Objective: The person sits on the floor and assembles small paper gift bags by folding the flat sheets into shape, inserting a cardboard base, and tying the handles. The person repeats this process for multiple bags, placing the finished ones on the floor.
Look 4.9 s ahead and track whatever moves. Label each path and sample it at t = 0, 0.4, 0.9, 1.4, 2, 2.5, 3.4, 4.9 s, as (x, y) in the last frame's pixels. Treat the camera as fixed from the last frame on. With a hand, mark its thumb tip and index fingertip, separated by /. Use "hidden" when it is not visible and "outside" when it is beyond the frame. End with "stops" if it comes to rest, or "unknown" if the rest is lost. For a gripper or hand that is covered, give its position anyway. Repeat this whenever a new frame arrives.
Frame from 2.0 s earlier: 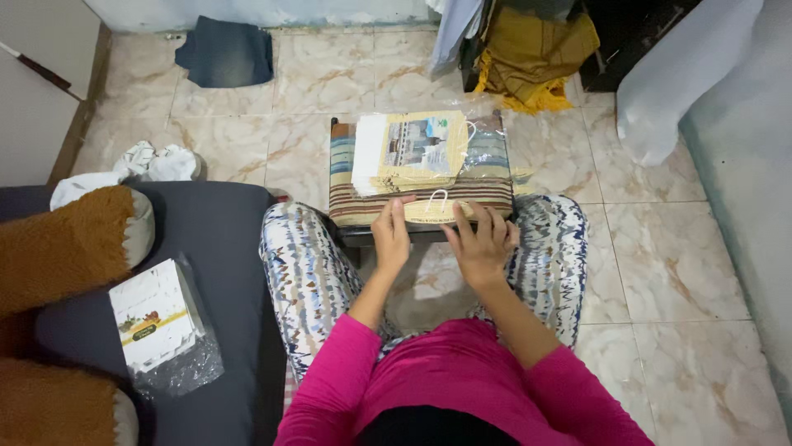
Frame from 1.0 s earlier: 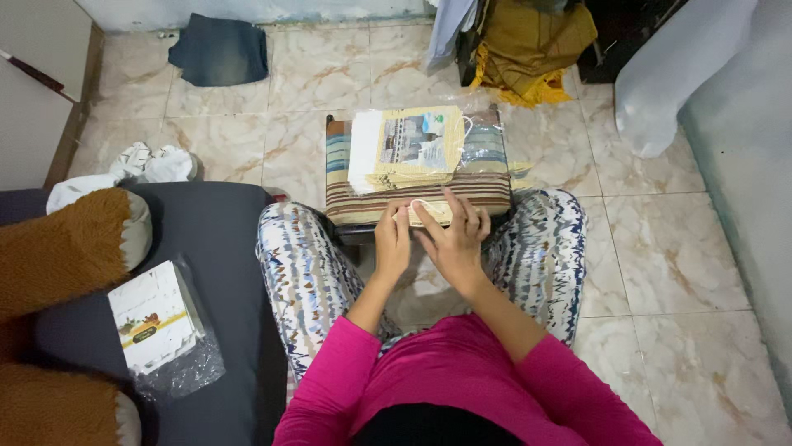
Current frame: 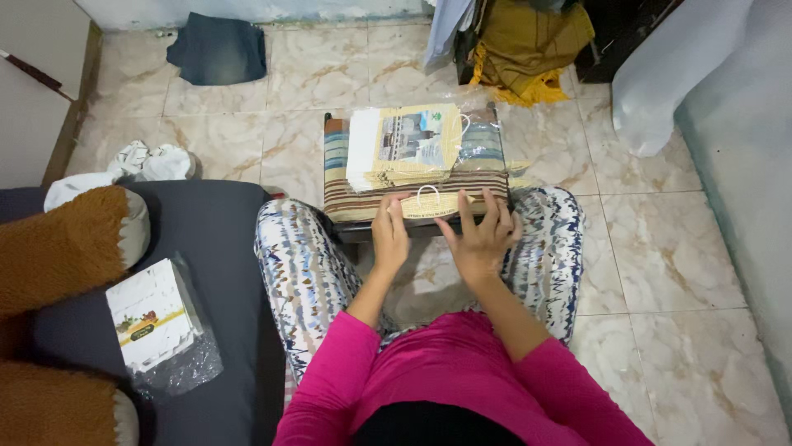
yellow printed paper gift bag: (434, 206) (432, 205) (427, 201) (430, 200) (426, 201) (428, 201) (420, 200) (549, 139)
left hand: (393, 201)/(406, 197) (392, 201)/(406, 196) (393, 196)/(401, 188) (397, 198)/(409, 188) (405, 198)/(406, 195) (404, 197)/(405, 195) (412, 202)/(410, 194) (478, 132)/(473, 113)
right hand: (437, 220)/(461, 194) (441, 219)/(470, 193) (420, 219)/(414, 205) (411, 217)/(407, 198) (427, 217)/(436, 189) (428, 218)/(443, 185) (425, 189)/(427, 183) (570, 107)/(571, 107)

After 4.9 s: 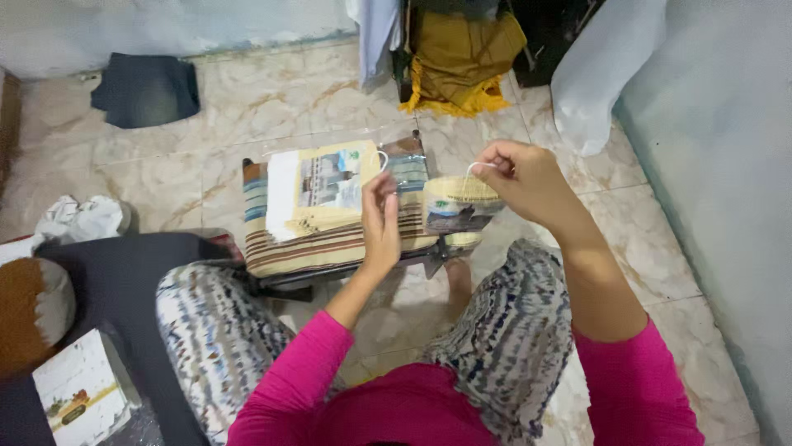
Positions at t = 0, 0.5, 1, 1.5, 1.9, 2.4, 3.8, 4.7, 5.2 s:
yellow printed paper gift bag: (460, 204) (471, 164) (447, 158) (445, 177) (444, 178) (443, 178) hidden hidden hidden
yellow printed paper gift bag: (323, 185) (323, 185) (323, 185) (323, 185) (323, 185) (323, 185) (335, 184) (403, 182) (327, 356)
left hand: (391, 196)/(386, 174) (452, 229)/(456, 221) (448, 228)/(452, 220) (447, 231)/(451, 222) (445, 229)/(448, 221) (443, 227)/(447, 221) (346, 226)/(346, 211) (361, 235)/(325, 188) (415, 316)/(317, 276)
right hand: (476, 171)/(480, 169) (485, 139)/(487, 140) (455, 150)/(459, 151) (450, 166)/(453, 166) (450, 170)/(453, 170) (450, 177)/(450, 176) (392, 172)/(396, 172) (465, 187)/(472, 182) (408, 317)/(411, 301)

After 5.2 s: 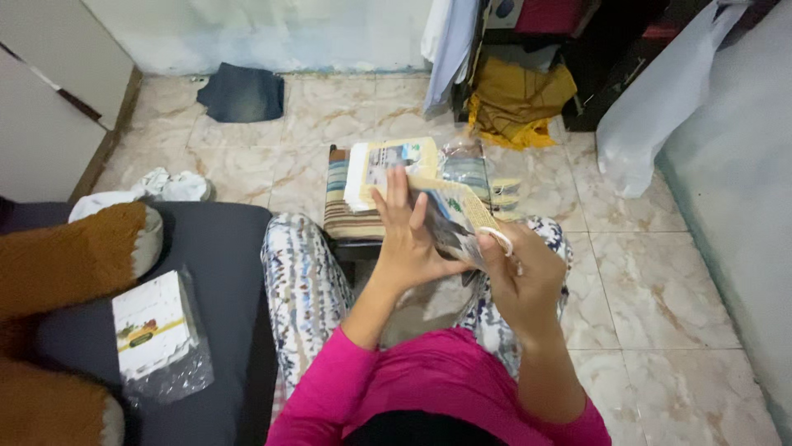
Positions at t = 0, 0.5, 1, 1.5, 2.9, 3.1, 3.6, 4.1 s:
yellow printed paper gift bag: (443, 217) (449, 245) (464, 253) (464, 259) (420, 215) (418, 218) (422, 235) (435, 277)
left hand: (478, 261)/(421, 189) (460, 321)/(421, 191) (456, 301)/(451, 245) (457, 273)/(451, 243) (424, 237)/(410, 210) (424, 237)/(410, 212) (406, 228)/(406, 213) (408, 231)/(416, 225)
right hand: (486, 235)/(490, 224) (469, 329)/(495, 201) (459, 291)/(473, 247) (460, 264)/(477, 241) (548, 266)/(575, 219) (499, 276)/(529, 229) (498, 265)/(522, 221) (440, 310)/(435, 258)

